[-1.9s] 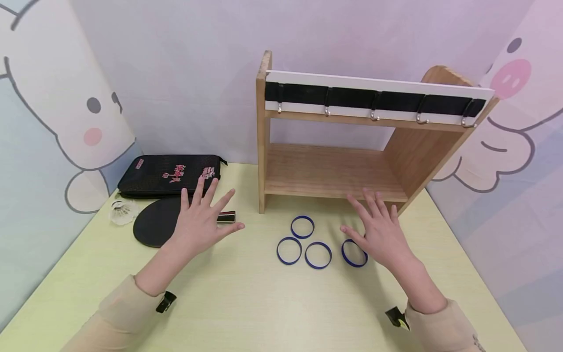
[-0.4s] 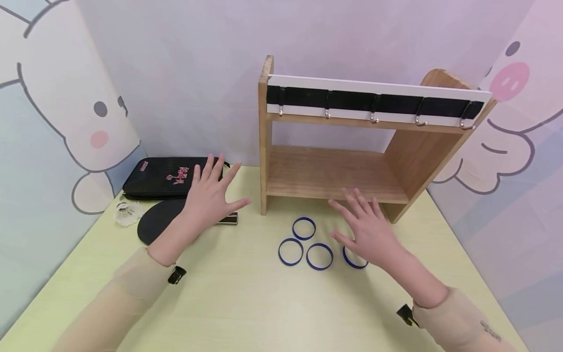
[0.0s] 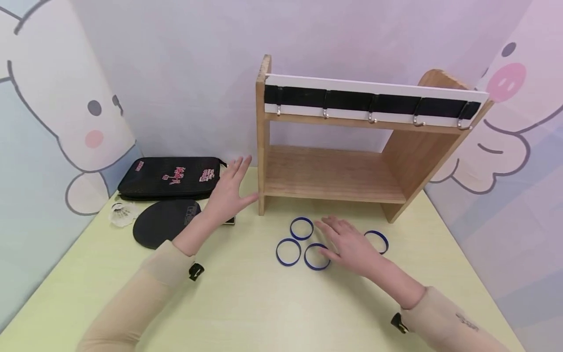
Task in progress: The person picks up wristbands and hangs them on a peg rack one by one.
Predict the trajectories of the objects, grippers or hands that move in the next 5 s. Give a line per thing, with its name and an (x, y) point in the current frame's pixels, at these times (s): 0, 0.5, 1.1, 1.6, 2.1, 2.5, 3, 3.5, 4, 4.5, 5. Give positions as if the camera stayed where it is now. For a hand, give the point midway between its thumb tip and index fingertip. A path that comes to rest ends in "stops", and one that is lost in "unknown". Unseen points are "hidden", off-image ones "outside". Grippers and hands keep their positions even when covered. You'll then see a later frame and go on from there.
blue silicone wristband: (318, 257) (318, 257) (319, 259) (324, 256) (319, 242) (318, 226) (306, 187) (293, 148) (285, 122) (284, 128) (277, 128)
right hand: (318, 239) (315, 250) (317, 250) (322, 246) (322, 234) (324, 216) (323, 177) (316, 143) (307, 126) (302, 134) (304, 158)

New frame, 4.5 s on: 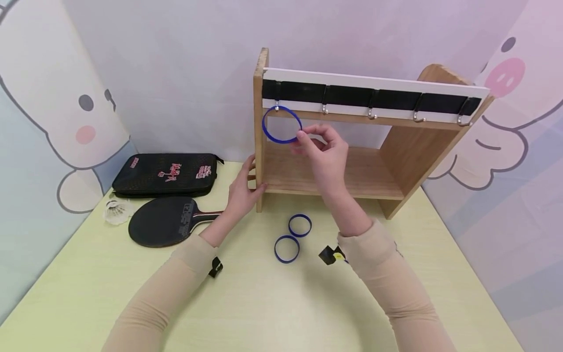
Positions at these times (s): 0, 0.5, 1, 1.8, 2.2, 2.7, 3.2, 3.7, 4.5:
blue silicone wristband: (287, 248) (287, 248) (287, 248) (287, 248) (287, 249) (287, 249) (289, 248) (294, 238) (310, 215)
right hand: (301, 130) (303, 155) (297, 197) (290, 241) (286, 242) (284, 240) (288, 238) (297, 230) (319, 205)

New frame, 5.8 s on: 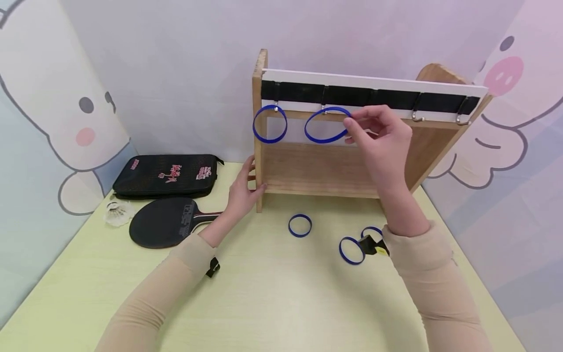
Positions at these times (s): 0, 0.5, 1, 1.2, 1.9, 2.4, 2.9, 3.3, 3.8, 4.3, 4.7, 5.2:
blue silicone wristband: (300, 226) (300, 226) (300, 226) (300, 226) (300, 226) (300, 226) (300, 226) (300, 225) (299, 225) (302, 226) (308, 227) (317, 221)
right hand: (352, 115) (339, 119) (340, 124) (346, 133) (332, 194) (320, 221) (311, 230) (309, 232) (309, 234) (310, 233) (315, 232) (324, 223)

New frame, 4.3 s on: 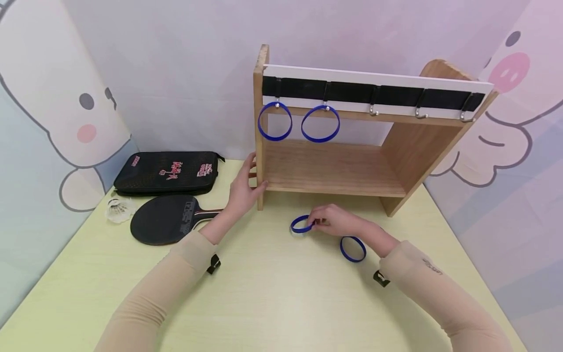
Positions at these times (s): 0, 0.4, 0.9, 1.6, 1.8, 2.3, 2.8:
blue silicone wristband: (303, 224) (309, 224) (318, 219) (342, 190) (349, 183) (374, 158) (383, 126)
right hand: (311, 231) (316, 230) (325, 221) (355, 187) (364, 176) (388, 142) (401, 103)

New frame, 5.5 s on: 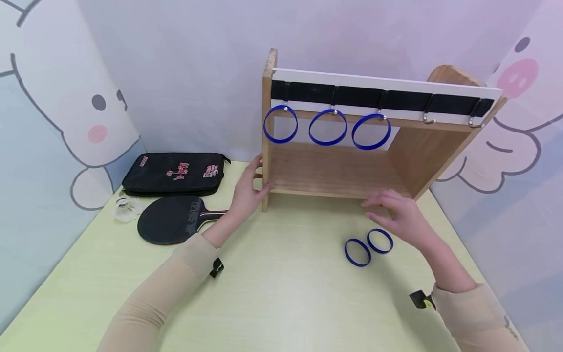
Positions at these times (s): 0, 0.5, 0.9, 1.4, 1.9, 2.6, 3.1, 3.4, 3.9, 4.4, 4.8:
blue silicone wristband: (357, 252) (357, 252) (358, 252) (358, 252) (358, 251) (357, 244) (354, 232) (356, 226) (369, 209) (391, 185) (418, 153)
right hand: (369, 214) (359, 240) (357, 244) (352, 244) (352, 242) (355, 234) (357, 227) (361, 220) (379, 202) (404, 172) (440, 135)

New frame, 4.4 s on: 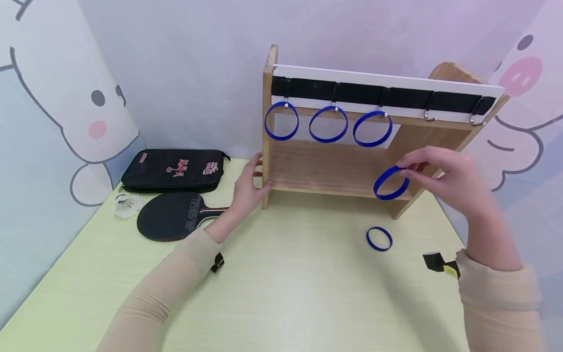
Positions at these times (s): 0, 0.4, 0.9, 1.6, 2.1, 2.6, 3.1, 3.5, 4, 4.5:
blue silicone wristband: (391, 183) (419, 151) (435, 128) (422, 137) (419, 134) stops
right hand: (405, 170) (441, 133) (462, 109) (447, 113) (449, 133) (414, 179) (390, 205) (382, 219) (379, 230) (379, 232)

